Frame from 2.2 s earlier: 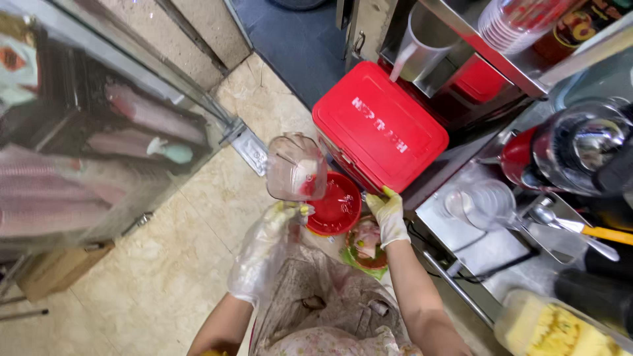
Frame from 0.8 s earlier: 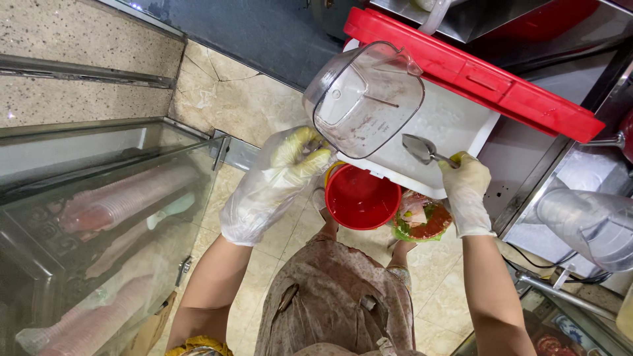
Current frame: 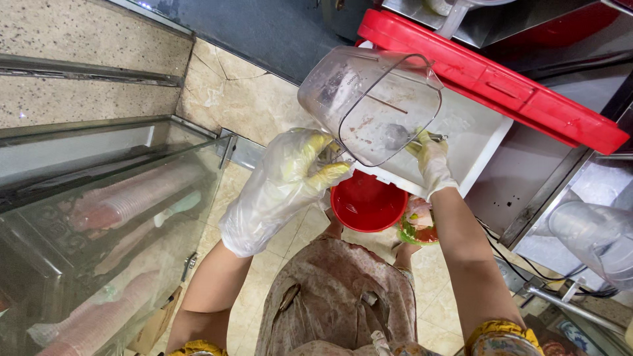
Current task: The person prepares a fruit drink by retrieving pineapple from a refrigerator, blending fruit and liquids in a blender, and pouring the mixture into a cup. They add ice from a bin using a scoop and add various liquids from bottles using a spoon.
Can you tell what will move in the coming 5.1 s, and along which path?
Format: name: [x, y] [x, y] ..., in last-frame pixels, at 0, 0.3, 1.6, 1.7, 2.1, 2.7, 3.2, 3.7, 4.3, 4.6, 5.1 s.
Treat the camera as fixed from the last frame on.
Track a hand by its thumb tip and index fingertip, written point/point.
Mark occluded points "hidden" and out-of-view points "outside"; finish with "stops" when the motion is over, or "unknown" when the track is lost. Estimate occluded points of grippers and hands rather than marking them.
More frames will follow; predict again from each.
clear plastic pitcher: [371, 105] [371, 105] [371, 122] [374, 123] [379, 121] [384, 116] [381, 115] [378, 126] [386, 129] [377, 135] [342, 275]
metal ice scoop: [405, 137] [389, 131] [447, 190] [487, 224] [430, 157] [383, 141] [409, 145] [495, 187] [475, 175] [447, 163] hidden
left hand: [350, 173]/[339, 148] [353, 177]/[337, 153] [360, 195]/[344, 178] [360, 193]/[346, 176] [367, 190]/[354, 166] [375, 189]/[358, 166] [375, 190]/[359, 163] [361, 202]/[346, 184] [346, 195]/[352, 189] [335, 208]/[339, 187] [325, 303]/[324, 285]
right hand: [419, 130]/[418, 132] [387, 120]/[382, 122] [453, 213]/[469, 200] [502, 245]/[512, 235] [440, 148]/[445, 149] [397, 130]/[390, 132] [445, 147]/[435, 146] [555, 207]/[531, 197] [536, 207]/[511, 198] [516, 178]/[513, 168] [386, 290]/[389, 270]

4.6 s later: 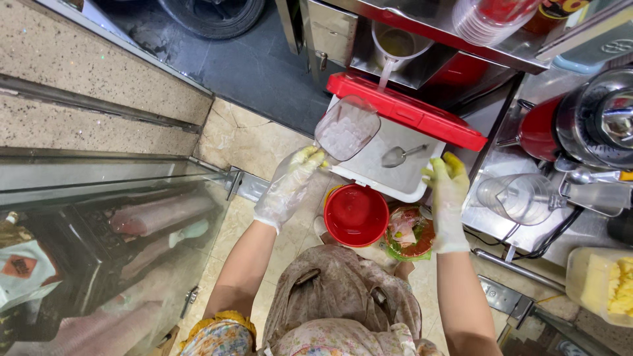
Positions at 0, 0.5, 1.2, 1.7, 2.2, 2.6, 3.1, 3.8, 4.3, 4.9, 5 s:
clear plastic pitcher: [347, 130] [334, 251] outside outside outside outside outside outside stops
left hand: [320, 155]/[324, 152] [319, 257]/[318, 249] outside outside outside outside outside outside outside outside outside
right hand: [442, 159]/[444, 157] [367, 262]/[370, 250] outside outside outside outside outside outside outside outside outside

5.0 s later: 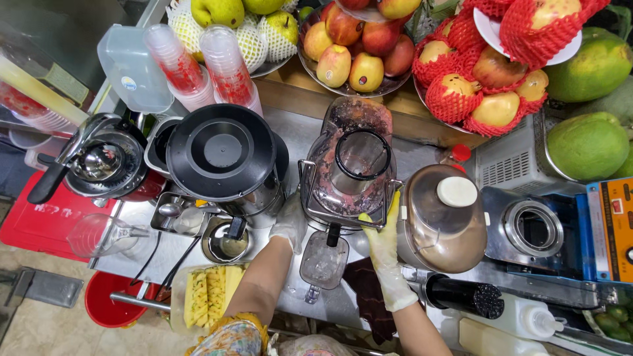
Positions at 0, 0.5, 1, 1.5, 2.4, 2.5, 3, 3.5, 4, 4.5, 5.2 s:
black cylindrical juicer pusher: [464, 296] [464, 296] [463, 294] [475, 291] [405, 259] [436, 229] [459, 141] [397, 135] [352, 147] [345, 158] [360, 160]
pineapple slice: hidden hidden hidden hidden [230, 291] [270, 232] hidden hidden hidden hidden hidden
left hand: [303, 203]/[306, 190] [300, 210]/[298, 192] [314, 262]/[316, 247] [190, 284]/[188, 266] [212, 283]/[242, 262] [269, 263]/[276, 218] [360, 167]/[343, 118] [332, 203]/[312, 164] [331, 222]/[326, 209] [334, 263]/[306, 210] [254, 303]/[231, 288]
right hand: [360, 215]/[395, 188] [357, 216]/[395, 193] [431, 286]/[462, 298] [451, 292]/[488, 295] [386, 293]/[418, 267] [418, 268]/[456, 248] [489, 185]/[535, 139] [385, 131]/[386, 112] [334, 162]/[360, 101] [333, 163]/[353, 123] [353, 161]/[360, 150]

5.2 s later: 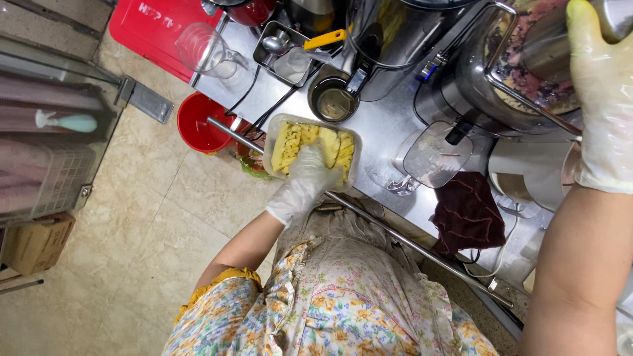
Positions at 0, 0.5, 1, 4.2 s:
black cylindrical juicer pusher: [611, 20] [603, 9] outside outside
pineapple slice: [327, 146] [326, 148] [415, 121] hidden
left hand: [343, 170]/[323, 149] [341, 169]/[324, 147] [410, 129]/[432, 101] [511, 114]/[499, 87]
right hand: [575, 28]/[593, 12] [577, 23]/[579, 13] outside outside

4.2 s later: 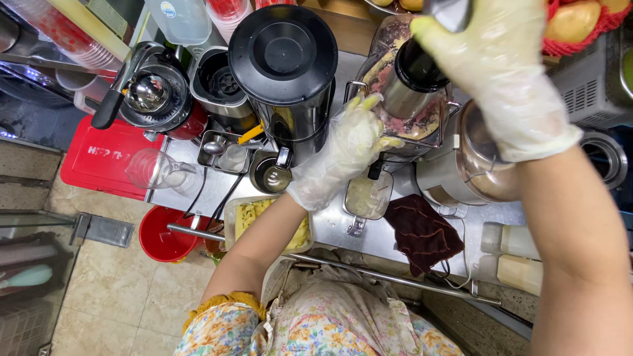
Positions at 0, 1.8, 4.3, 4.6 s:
black cylindrical juicer pusher: [435, 42] hidden [408, 69] hidden
left hand: [392, 147]/[376, 132] [261, 215]/[250, 209] [385, 122]/[374, 85] [380, 127]/[375, 94]

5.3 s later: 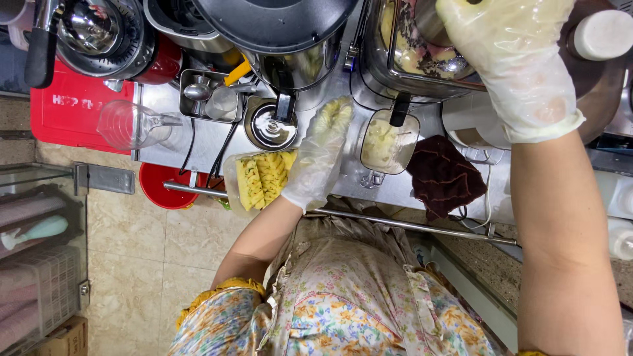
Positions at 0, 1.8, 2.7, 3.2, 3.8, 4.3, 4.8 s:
pineapple piece: hidden hidden [269, 175] outside hidden hidden hidden
left hand: [349, 111]/[350, 94] [278, 178]/[269, 164] [287, 182]/[291, 167] outside [423, 38]/outside [376, 105]/[364, 70] [350, 93]/[342, 58]
right hand: [473, 6]/[474, 3] outside outside outside outside outside outside

